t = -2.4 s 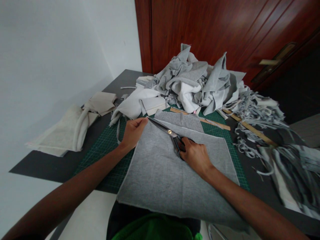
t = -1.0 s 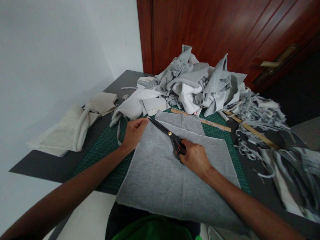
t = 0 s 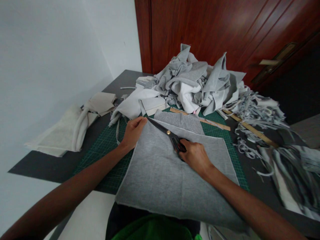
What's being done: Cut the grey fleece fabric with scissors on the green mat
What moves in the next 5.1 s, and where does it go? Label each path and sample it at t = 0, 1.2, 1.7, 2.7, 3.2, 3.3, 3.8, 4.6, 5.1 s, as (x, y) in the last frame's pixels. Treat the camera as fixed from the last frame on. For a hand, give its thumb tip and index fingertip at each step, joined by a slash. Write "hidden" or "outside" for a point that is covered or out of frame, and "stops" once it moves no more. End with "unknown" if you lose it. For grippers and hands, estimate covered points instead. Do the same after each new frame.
left hand: (147, 120)/(146, 127) (148, 118)/(150, 121) (147, 119)/(149, 122) (148, 119)/(149, 123) (149, 119)/(148, 120) (148, 118)/(148, 120) (148, 119)/(147, 122) (149, 119)/(149, 121) (151, 120)/(151, 122)
right hand: (183, 150)/(180, 147) (185, 145)/(185, 144) (185, 146)/(185, 144) (184, 147)/(184, 145) (183, 149)/(182, 146) (183, 149)/(183, 146) (183, 148)/(183, 146) (184, 147)/(183, 146) (186, 144)/(185, 143)

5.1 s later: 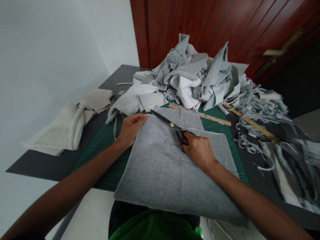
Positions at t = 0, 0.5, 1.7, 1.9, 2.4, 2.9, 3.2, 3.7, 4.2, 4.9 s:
right hand: (185, 141)/(184, 140) (186, 142)/(185, 140) (185, 142)/(184, 141) (185, 142)/(184, 141) (184, 144)/(183, 142) (184, 144)/(183, 142) (184, 144)/(183, 142) (183, 145)/(182, 144) stops

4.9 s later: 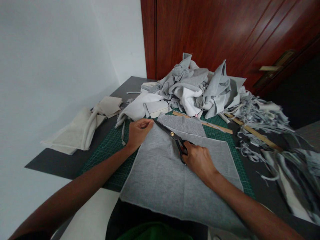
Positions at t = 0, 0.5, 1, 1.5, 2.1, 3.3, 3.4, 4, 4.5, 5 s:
black tailor's scissors: (172, 134) (176, 131) (173, 134) (173, 133) (173, 134) (174, 132) (174, 132) (176, 132) (176, 131) (181, 128)
right hand: (185, 151)/(184, 150) (188, 148)/(188, 146) (187, 150)/(186, 149) (187, 150)/(186, 148) (186, 151)/(185, 149) (182, 149)/(185, 148) (183, 148)/(186, 147) (186, 146)/(187, 144) (186, 146)/(187, 144) (189, 144)/(190, 141)

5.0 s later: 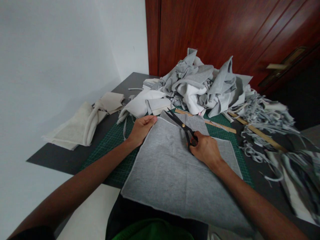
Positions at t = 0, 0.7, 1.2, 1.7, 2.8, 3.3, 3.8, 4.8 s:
black tailor's scissors: (183, 126) (173, 138) (176, 139) (175, 134) (176, 135) (175, 135) (174, 136) (172, 138)
left hand: (159, 119)/(159, 121) (151, 126)/(151, 121) (149, 129)/(146, 139) (152, 128)/(151, 135) (147, 125)/(145, 131) (147, 126)/(146, 132) (148, 126)/(146, 131) (147, 125)/(147, 129)
right hand: (191, 142)/(193, 140) (180, 154)/(188, 160) (174, 153)/(184, 156) (186, 148)/(187, 148) (190, 145)/(189, 145) (189, 145)/(189, 145) (188, 148)/(187, 148) (184, 152)/(184, 152)

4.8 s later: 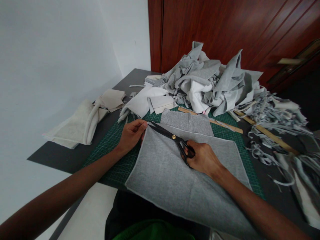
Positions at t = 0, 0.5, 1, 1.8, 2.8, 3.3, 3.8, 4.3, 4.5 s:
left hand: (148, 124)/(148, 128) (148, 124)/(148, 128) (150, 124)/(147, 122) (150, 125)/(148, 124) (147, 126)/(145, 131) (148, 127)/(145, 131) (147, 127)/(143, 132) (147, 129)/(141, 139) (148, 129)/(140, 138)

